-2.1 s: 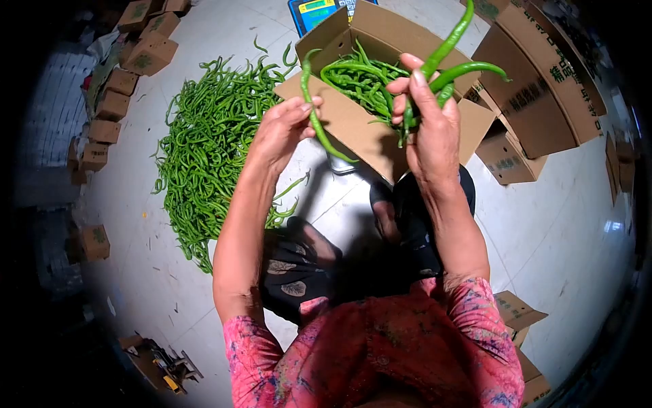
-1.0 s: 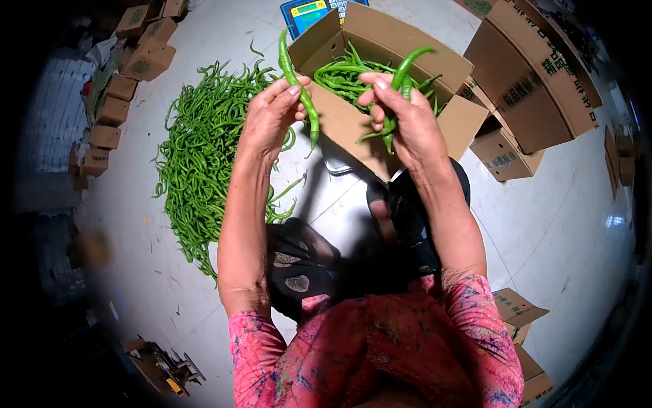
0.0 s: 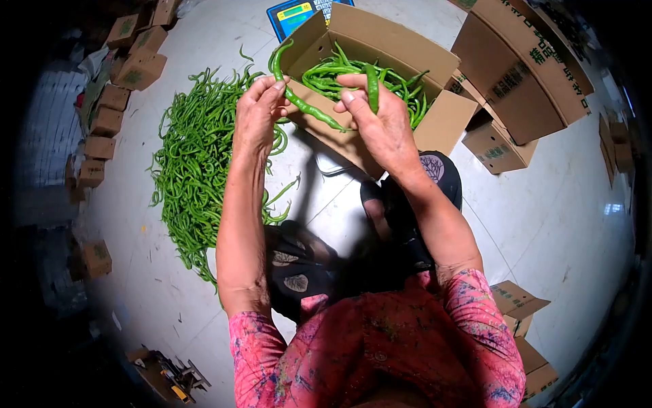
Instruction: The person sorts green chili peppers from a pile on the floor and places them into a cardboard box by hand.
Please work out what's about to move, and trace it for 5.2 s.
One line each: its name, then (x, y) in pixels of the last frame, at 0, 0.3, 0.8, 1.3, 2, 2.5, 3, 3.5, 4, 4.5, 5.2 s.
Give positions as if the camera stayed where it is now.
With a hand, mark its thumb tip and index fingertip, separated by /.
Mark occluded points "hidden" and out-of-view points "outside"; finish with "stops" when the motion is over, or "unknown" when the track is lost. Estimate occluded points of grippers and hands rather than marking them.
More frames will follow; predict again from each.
bunch of green chili peppers: (373, 94) (385, 96) (328, 107) (307, 99) (365, 97) hidden hidden hidden hidden hidden hidden
left hand: (283, 81)/(288, 80) (289, 83)/(303, 76) (297, 64)/(304, 64) (306, 94)/(309, 86) (364, 100)/(366, 87) (360, 98)/(366, 94) (332, 58)/(340, 50) (243, 140)/(241, 132) (269, 272)/(268, 271) (250, 249)/(245, 245) (243, 243)/(244, 245)
right hand: (345, 96)/(342, 83) (363, 78)/(346, 78) (329, 126)/(329, 114) (330, 130)/(326, 99) (315, 213)/(309, 206) (329, 209)/(327, 201) (315, 212)/(311, 199) (328, 193)/(307, 173) (306, 201)/(284, 188) (304, 188)/(284, 177) (302, 191)/(282, 178)

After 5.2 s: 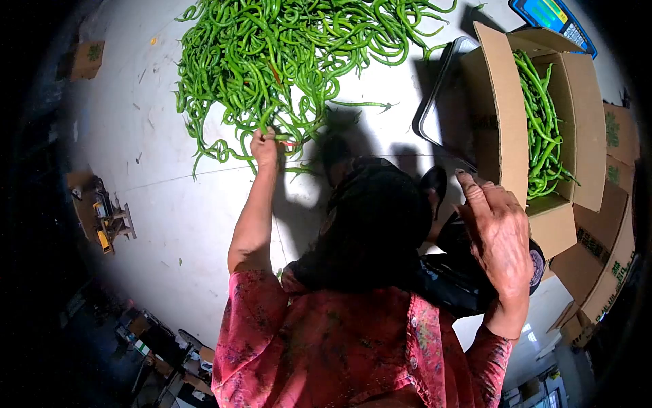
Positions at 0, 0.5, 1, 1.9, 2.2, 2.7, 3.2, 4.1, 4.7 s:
large bunch of green chili peppers: hidden (294, 126) (300, 125) (278, 138) (215, 111) (271, 105) (420, 173) (449, 206) (405, 172)
small bunch of curly green chili peppers: hidden hidden hidden hidden hidden hidden hidden (525, 179) (592, 182)
red-tipped chili pepper: (285, 143) hidden hidden (293, 158) (249, 147) (425, 229) (450, 249) (429, 247) (416, 246)
left hand: (271, 129)/(271, 132) (316, 130)/(297, 110) (327, 118)/(292, 107) (271, 130)/(272, 124) (192, 111)/(204, 96) (193, 116)/(262, 54) (428, 203)/(439, 160) (476, 221)/(478, 172) (427, 176)/(440, 124)
right hand: (470, 211)/(465, 175) (472, 227)/(462, 185) (462, 231)/(452, 196) (467, 232)/(461, 196) (476, 221)/(474, 191) (498, 223)/(502, 194) (500, 247)/(497, 208) (512, 199)/(513, 189) (584, 191)/(580, 175)

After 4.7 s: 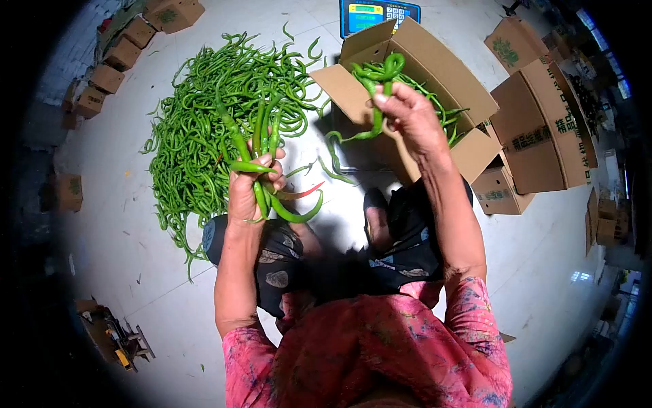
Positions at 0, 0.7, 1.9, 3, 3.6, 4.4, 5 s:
large bunch of green chili peppers: (260, 163) (265, 162) (349, 143) (426, 104) (425, 105) (437, 102) (413, 134)
few thin green chili peppers: (331, 165) (331, 165) hidden (320, 154) (294, 172) (252, 66) (433, 42)
left hand: (264, 157)/(268, 137) (274, 158)/(277, 137) (304, 150)/(322, 139) (325, 162)/(324, 164) (291, 172)/(290, 167) (257, 73)/(262, 60) (402, 47)/(417, 31)
right hand: (376, 96)/(373, 93) (385, 90)/(385, 82) (345, 125)/(329, 126) (435, 83)/(417, 80) (444, 80)/(420, 76) (451, 93)/(427, 79) (412, 161)/(388, 151)

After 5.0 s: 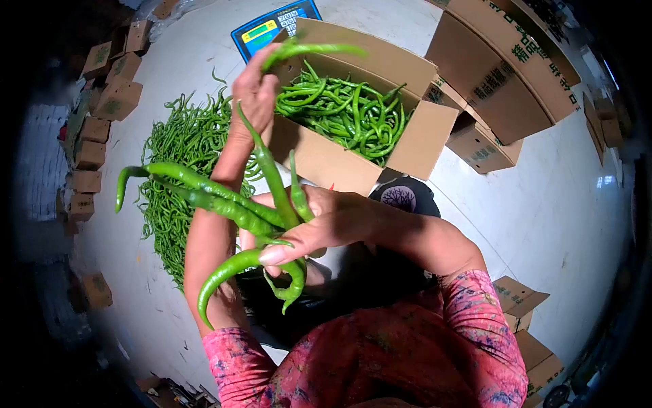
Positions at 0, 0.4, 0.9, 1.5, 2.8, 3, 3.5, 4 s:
large bunch of green chili peppers: (267, 219) (300, 149) (293, 148) (297, 153) (334, 139) (322, 144) (291, 179) (347, 135)
curved green chili pepper: (222, 273) (233, 131) (247, 122) (227, 118) hidden hidden hidden hidden
long curved green chili pepper: hidden (290, 174) (286, 160) (294, 181) (264, 100) (220, 83) (305, 93) hidden
red-tipped chili pepper: hidden (318, 183) (306, 184) (315, 189) (331, 163) (323, 171) (319, 221) (355, 179)
hook-tipped green chili pepper: (209, 202) (279, 87) (281, 93) (260, 101) (301, 98) (307, 98) (248, 150) (306, 74)
left hand: (274, 75)/(279, 47) (261, 129)/(264, 121) (244, 170)/(245, 154) (230, 138)/(237, 120) (254, 135)/(265, 127) (223, 124)/(238, 112) (311, 112)/(313, 113) (312, 113)/(332, 107)
right hand: (261, 263)/(249, 250) (285, 141)/(269, 139) (276, 132)/(272, 129) (280, 154)/(265, 155) (305, 105)/(302, 110) (292, 120)/(292, 128) (268, 210)/(255, 208) (316, 125)/(293, 124)

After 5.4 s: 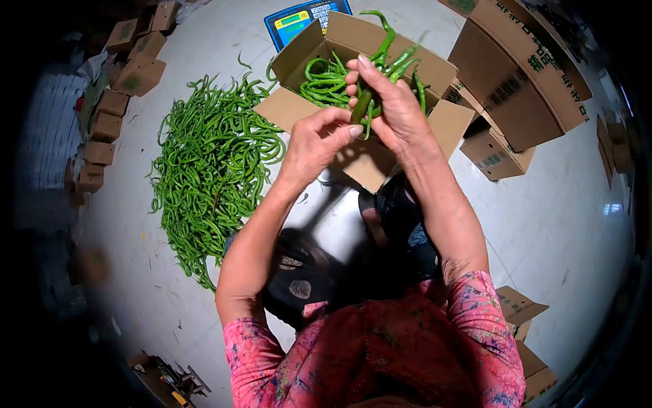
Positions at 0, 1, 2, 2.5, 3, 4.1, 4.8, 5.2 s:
large bunch of green chili peppers: (377, 82) (383, 64) (397, 81) (383, 96) (358, 91) hidden hidden hidden
red-tipped chili pepper: (362, 104) (322, 97) hidden hidden (372, 107) stops
hook-tipped green chili pepper: (384, 46) (388, 38) (283, 100) (322, 82) hidden hidden hidden hidden
left hand: (357, 131)/(355, 121) (301, 88)/(308, 83) (287, 108)/(298, 94) (309, 91)/(307, 80) (338, 132)/(337, 116) (335, 132)/(348, 113) (371, 155)/(374, 152) (369, 157)/(371, 152)
right hand: (367, 59)/(355, 68) (361, 67)/(354, 57) (362, 76)/(352, 71) (386, 59)/(369, 63) (326, 90)/(322, 91) (291, 191)/(293, 183) (312, 198)/(303, 183) (302, 200)/(295, 190)

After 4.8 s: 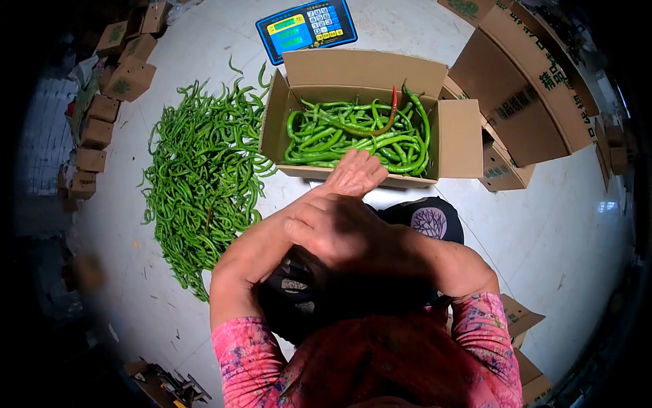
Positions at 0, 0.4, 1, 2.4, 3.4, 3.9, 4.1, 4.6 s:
left hand: (371, 179)/(374, 176) (369, 183)/(371, 177) (356, 199)/(352, 192) (351, 237)/(355, 229) (239, 276)/(241, 275) (204, 244)/(199, 258) (201, 235)/(193, 258) (195, 229)/(186, 246)
right hand: (311, 242)/(301, 228) (300, 245)/(292, 234) (273, 297)/(257, 270) (265, 286)/(245, 259) (257, 276)/(238, 266) (272, 263)/(253, 253) (272, 260)/(252, 249) (253, 260)/(237, 248)

